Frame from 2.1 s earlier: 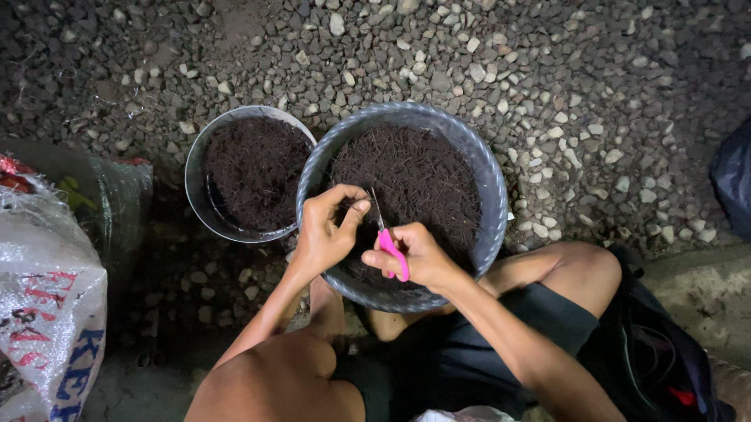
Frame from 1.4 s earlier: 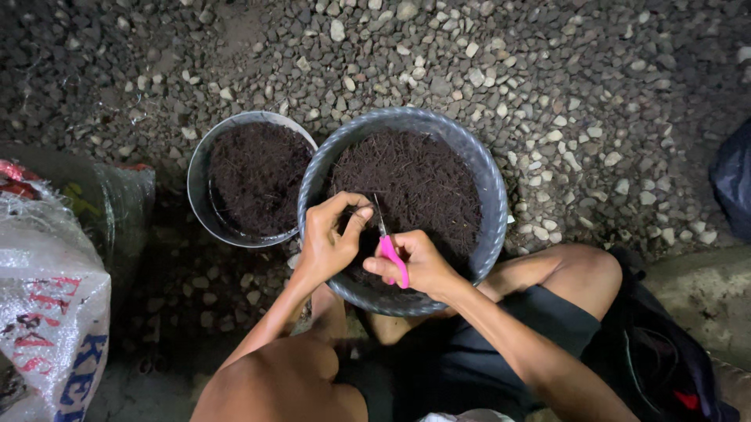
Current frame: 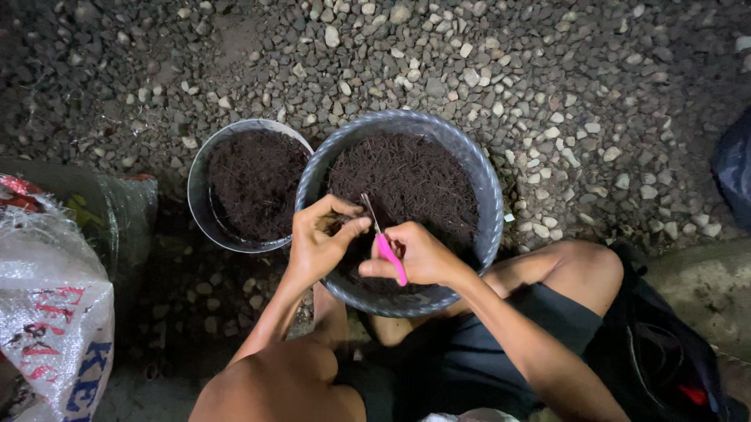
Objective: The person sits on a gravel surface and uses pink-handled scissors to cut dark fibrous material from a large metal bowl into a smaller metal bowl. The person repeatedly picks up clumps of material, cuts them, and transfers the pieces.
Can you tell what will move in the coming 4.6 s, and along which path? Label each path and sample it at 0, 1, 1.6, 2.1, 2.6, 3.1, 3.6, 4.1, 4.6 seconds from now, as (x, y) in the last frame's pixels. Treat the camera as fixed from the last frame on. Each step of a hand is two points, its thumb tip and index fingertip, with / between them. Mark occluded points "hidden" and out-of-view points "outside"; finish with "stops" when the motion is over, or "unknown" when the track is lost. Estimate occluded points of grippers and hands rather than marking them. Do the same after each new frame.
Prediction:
pink-handled scissors: (383, 241) (366, 228) (435, 158) (448, 183) (369, 178) (410, 243) (349, 224) (433, 202) (471, 231)
left hand: (365, 221)/(359, 215) (309, 200)/(311, 189) (225, 222)/(220, 213) (273, 219)/(245, 181) (269, 221)/(254, 187) (241, 182)/(239, 184) (249, 207)/(227, 162) (275, 220)/(242, 191) (241, 201)/(229, 197)
right hand: (366, 272)/(382, 265) (376, 241)/(366, 214) (400, 188)/(413, 148) (433, 216)/(442, 175) (369, 203)/(366, 163) (422, 251)/(408, 229) (358, 230)/(347, 209) (435, 234)/(429, 187) (475, 273)/(453, 219)

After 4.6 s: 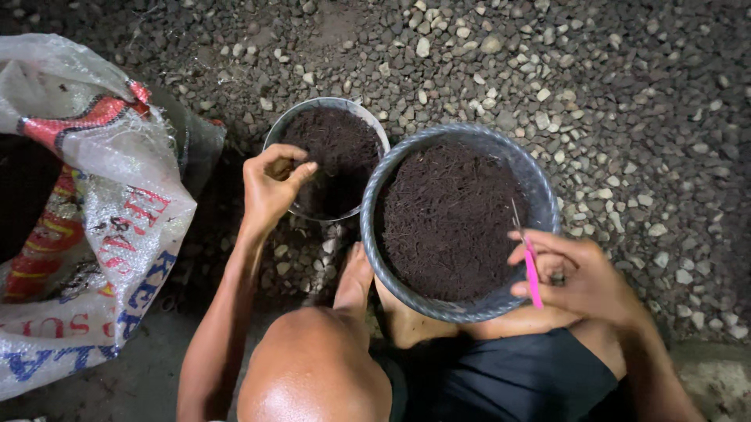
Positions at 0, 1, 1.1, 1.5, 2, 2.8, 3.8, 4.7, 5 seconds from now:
pink-handled scissors: (527, 252) (453, 251) (452, 253) (443, 241) (442, 246) (443, 249) (442, 247) (437, 247) (435, 252)
dark fibrous clump: (304, 163) (438, 198) (435, 198) (436, 209) (435, 208) (441, 203) (439, 215) (438, 206) (430, 197)
left hand: (314, 165)/(306, 158) (419, 198)/(434, 191) (419, 197)/(434, 188) (428, 208)/(418, 198) (428, 205)/(427, 202) (435, 211)/(448, 192) (439, 226)/(451, 213) (435, 217)/(446, 210) (424, 194)/(439, 188)
right hand: (521, 292)/(511, 236) (448, 266)/(434, 268) (446, 268)/(432, 268) (434, 259)/(427, 254) (435, 266)/(428, 266) (454, 278)/(422, 264) (447, 280)/(422, 258) (415, 265)/(421, 269) (436, 276)/(414, 273)

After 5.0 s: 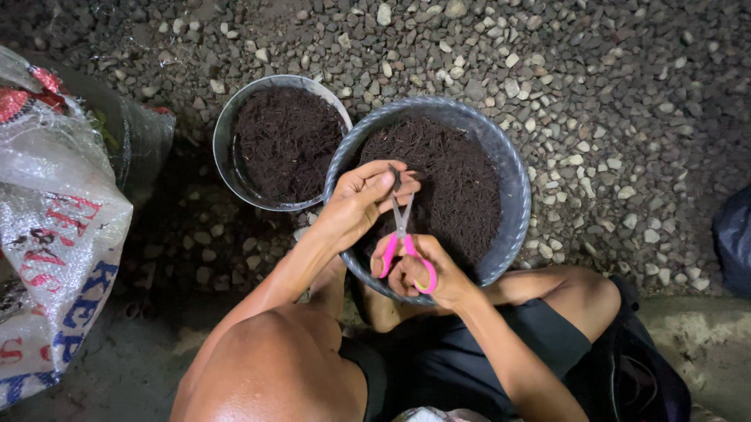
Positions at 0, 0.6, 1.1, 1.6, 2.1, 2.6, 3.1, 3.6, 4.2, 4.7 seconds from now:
pink-handled scissors: (402, 237) (410, 237) (404, 233) (405, 232) (402, 228) (407, 225) (461, 254) (567, 238) (523, 268) (523, 268)
dark fibrous clump: (394, 178) (404, 183) (399, 181) (402, 195) (402, 187) (405, 187) hidden hidden hidden hidden
left hand: (387, 175)/(404, 167) (395, 182)/(411, 168) (395, 187)/(404, 160) (397, 205)/(406, 173) (393, 193)/(404, 179) (396, 196)/(404, 180) (396, 203)/(401, 180) (388, 210)/(394, 170) (373, 213)/(376, 199) (353, 197)/(346, 177)
right hand: (404, 262)/(382, 260) (394, 263)/(393, 250) (391, 262)/(386, 245) (400, 266)/(386, 245) (383, 251)/(392, 252) (387, 242)/(392, 248) (431, 285)/(443, 247) (554, 277)/(563, 256) (396, 223)/(388, 179) (475, 225)/(478, 198)

